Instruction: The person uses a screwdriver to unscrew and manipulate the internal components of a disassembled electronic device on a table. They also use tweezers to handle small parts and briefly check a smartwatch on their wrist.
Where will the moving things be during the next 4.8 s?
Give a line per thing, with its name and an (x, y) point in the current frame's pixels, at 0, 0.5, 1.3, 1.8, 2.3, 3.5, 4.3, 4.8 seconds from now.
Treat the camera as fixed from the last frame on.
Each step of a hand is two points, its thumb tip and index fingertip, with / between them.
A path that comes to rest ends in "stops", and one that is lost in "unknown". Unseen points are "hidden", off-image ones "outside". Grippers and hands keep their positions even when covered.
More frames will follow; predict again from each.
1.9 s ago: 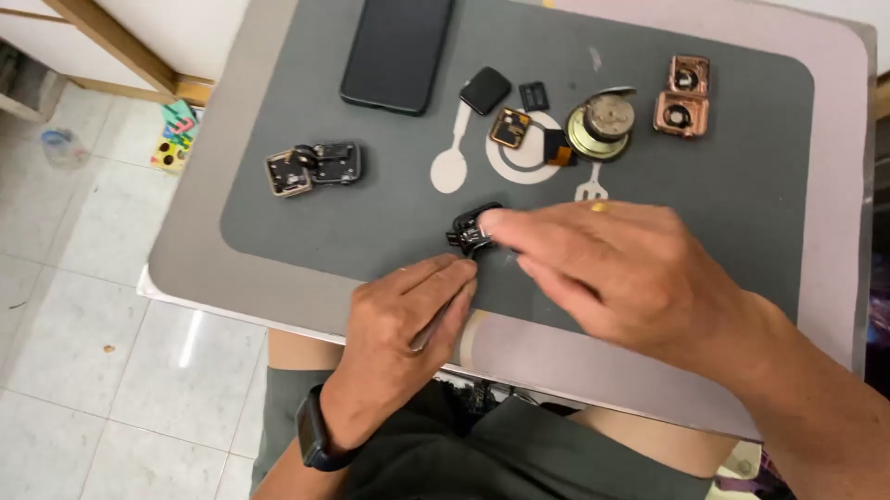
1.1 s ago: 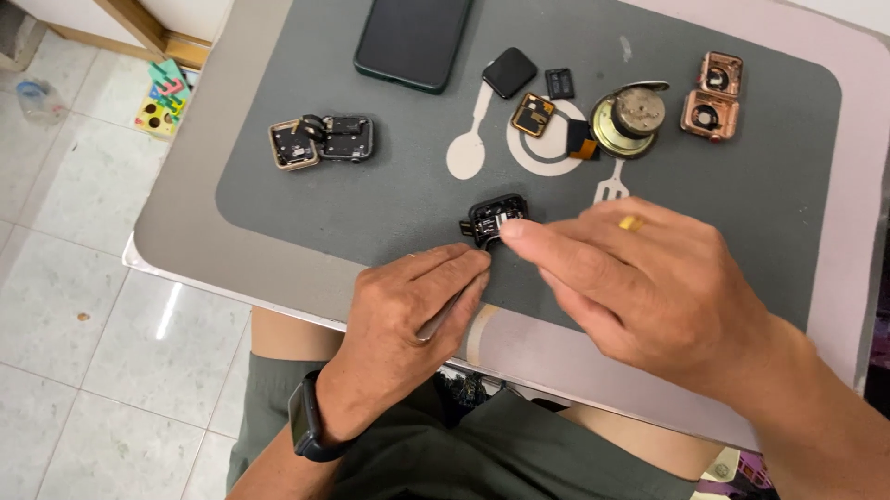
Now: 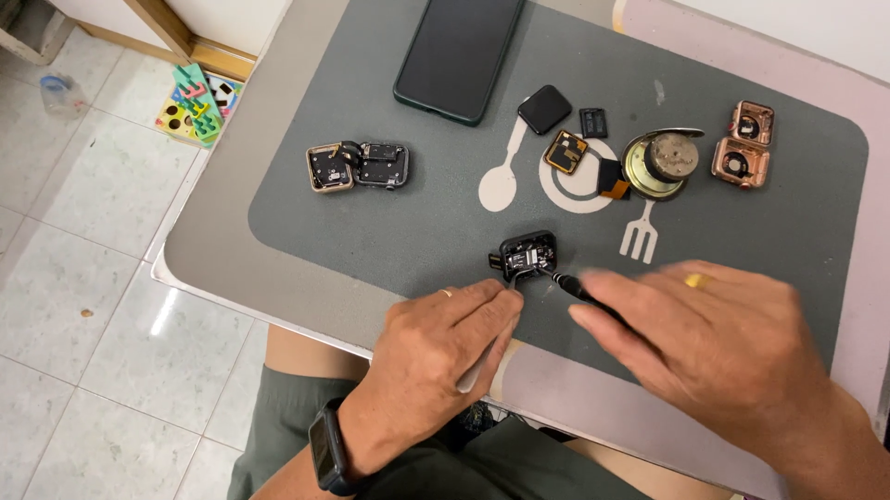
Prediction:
black precision screwdriver: (590, 297) (584, 289) (566, 323) (554, 328) (567, 336) (603, 295) stops
curved metal tweezers: (487, 347) (502, 338) (494, 327) (501, 327) (506, 323) (507, 346) stops
opened black smartwatch body: (527, 256) (526, 250) (542, 254) (545, 256) (540, 251) (537, 257) stops
left hand: (511, 314)/(519, 298) (502, 315)/(514, 296) (492, 318)/(512, 298) (502, 324)/(514, 303) (503, 324)/(518, 300) (526, 316)/(531, 301) stops
right hand: (574, 304)/(598, 295) (583, 311)/(618, 321) (570, 359)/(565, 355) (544, 372)/(560, 375) (570, 379)/(592, 386) (576, 283)/(594, 264) (598, 284)/(585, 250) (587, 277)/(603, 254)

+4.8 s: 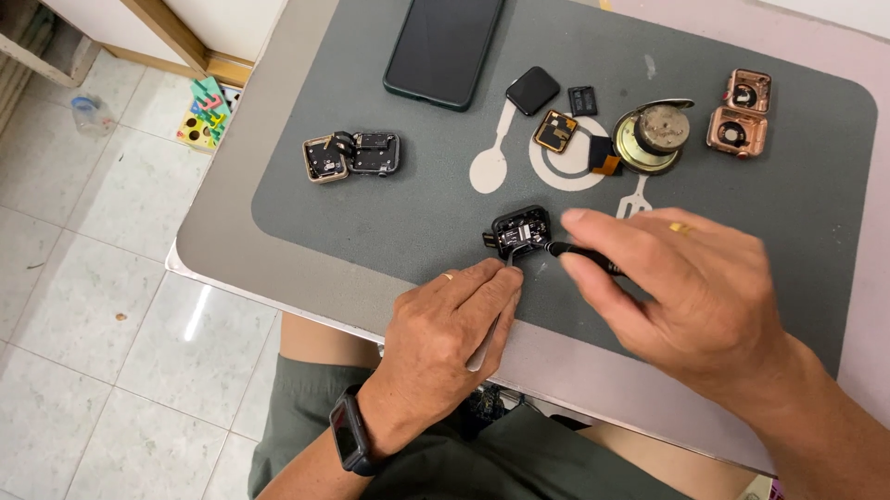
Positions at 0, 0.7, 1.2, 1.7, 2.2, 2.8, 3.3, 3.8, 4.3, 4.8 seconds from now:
black precision screwdriver: (587, 257) (564, 254) (591, 258) (568, 259) (575, 261) (584, 263) (579, 258) (574, 253) (561, 257) (564, 259)
right hand: (569, 247)/(581, 222) (578, 254)/(562, 223) (564, 251)/(591, 225) (568, 275)/(544, 257) (562, 250)/(572, 264) (591, 259)/(551, 248) (578, 255)/(564, 253) (597, 247)/(578, 224) (575, 245)/(579, 244) (574, 264)/(567, 232)

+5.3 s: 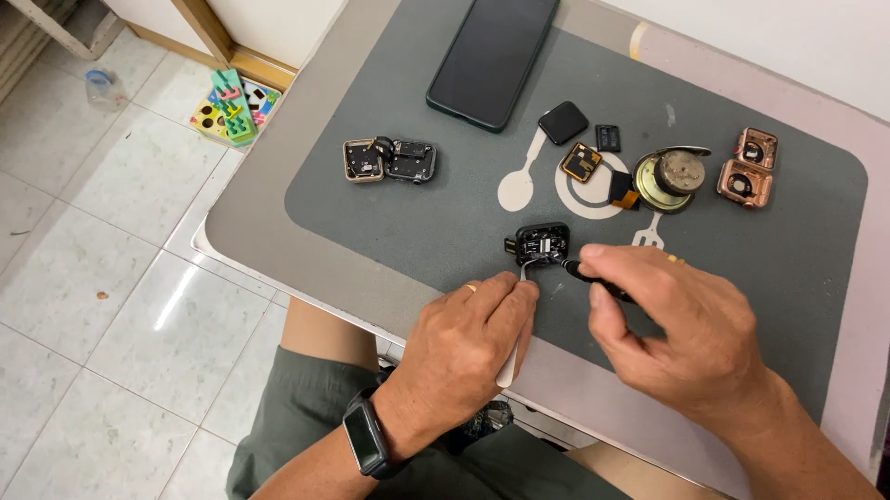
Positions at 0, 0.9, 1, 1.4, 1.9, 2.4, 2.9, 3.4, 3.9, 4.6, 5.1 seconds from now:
black precision screwdriver: (590, 275) hidden hidden hidden (577, 272) (574, 268) (600, 313) (590, 276) (592, 270) (586, 268) (581, 267)
right hand: (603, 277)/(594, 254) (578, 301)/(550, 287) (578, 302)/(549, 298) (574, 288)/(586, 270) (596, 274)/(583, 257) (591, 272)/(592, 256) (564, 288)/(581, 248) (568, 287)/(611, 305) (576, 271)/(616, 295) (589, 279)/(597, 268) (597, 270)/(598, 264)

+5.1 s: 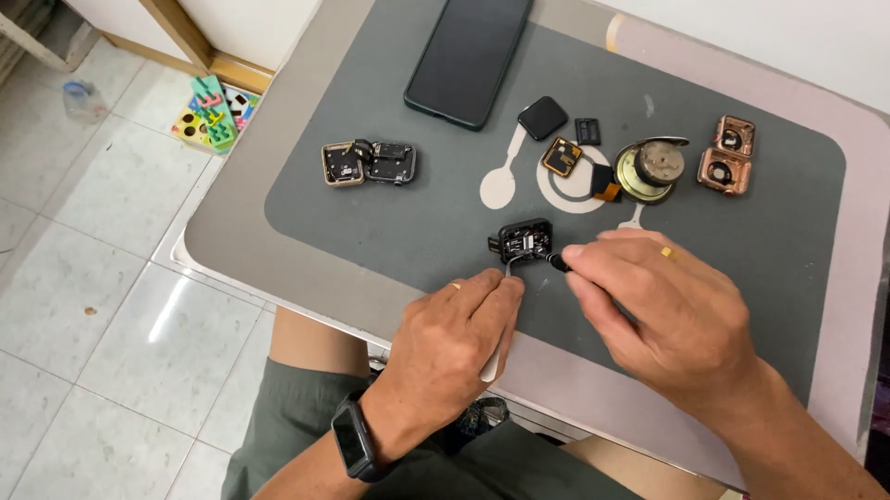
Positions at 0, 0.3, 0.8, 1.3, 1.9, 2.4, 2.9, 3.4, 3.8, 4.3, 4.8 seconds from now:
black precision screwdriver: (560, 262) (560, 265) (560, 265) (564, 262) (574, 268) (585, 271) (566, 264) (569, 263) (572, 262) (565, 265) (584, 271)
right hand: (576, 264)/(576, 259) (569, 275)/(573, 264) (578, 266)/(574, 257) (583, 263)/(580, 257) (577, 263)/(588, 255) (562, 279)/(590, 246) (573, 266)/(585, 257) (563, 269)/(569, 262) (594, 265)/(579, 251) (585, 263)/(579, 252) (571, 267)/(584, 245)

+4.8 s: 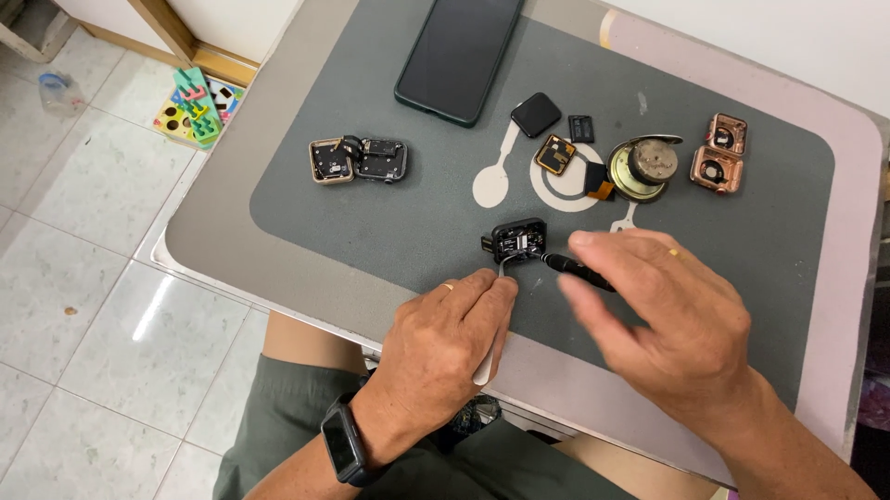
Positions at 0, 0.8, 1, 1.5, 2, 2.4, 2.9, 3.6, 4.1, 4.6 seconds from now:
black precision screwdriver: (578, 271) (582, 273) (581, 273) (578, 271) (571, 269) (575, 265) (585, 263) (584, 264) (588, 265) (595, 264)
curved metal tweezers: (494, 326) (475, 299) (475, 293) (487, 286) (478, 294) (489, 292) stops
left hand: (503, 301)/(510, 282) (508, 288)/(513, 267) (507, 281)/(513, 262) (513, 275)/(523, 261) (510, 274)/(518, 264) (508, 273)/(515, 260) (512, 274)/(523, 256) stops
right hand: (565, 267)/(580, 245) (581, 266)/(576, 244) (583, 269)/(572, 246) (581, 268)/(571, 248) (567, 258)/(574, 248) (578, 256)/(581, 246) (585, 256)/(590, 234) (586, 258)/(586, 238) (574, 255)/(588, 233) (575, 258)/(591, 227)

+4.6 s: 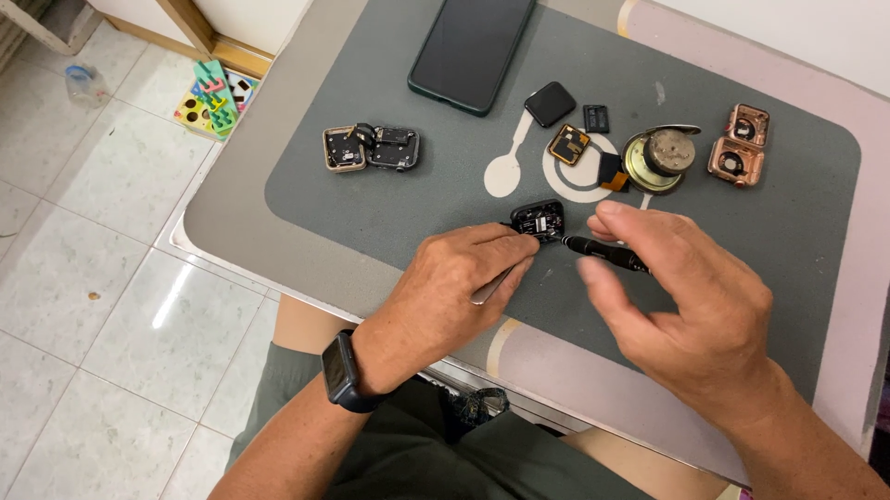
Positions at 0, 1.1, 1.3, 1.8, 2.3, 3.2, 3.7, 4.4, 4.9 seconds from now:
black precision screwdriver: (609, 254) (634, 263) (641, 262) (753, 208) (795, 158) (793, 157) (798, 157) (808, 152) (840, 146)
curved metal tweezers: (496, 279) (496, 273) (494, 275) (496, 281) (484, 263) (656, 135) (653, 134) (661, 135) (662, 128)
opened black smartwatch body: (538, 221) (538, 220) (539, 221) (543, 230) (571, 263) stops
left hand: (529, 262)/(540, 244) (527, 260)/(541, 240) (527, 260)/(541, 240) (531, 267)/(540, 250) (531, 265)/(529, 256) (687, 152)/(690, 142) (690, 154)/(690, 140) (693, 149)/(699, 144) (696, 143)/(698, 135)
right hand: (589, 248)/(606, 216) (605, 230)/(625, 204) (614, 225)/(640, 203) (770, 158)/(813, 123) (840, 102)/(823, 115) (844, 106)/(826, 115) (837, 103)/(820, 109) (857, 102)/(846, 106) outside/(870, 106)

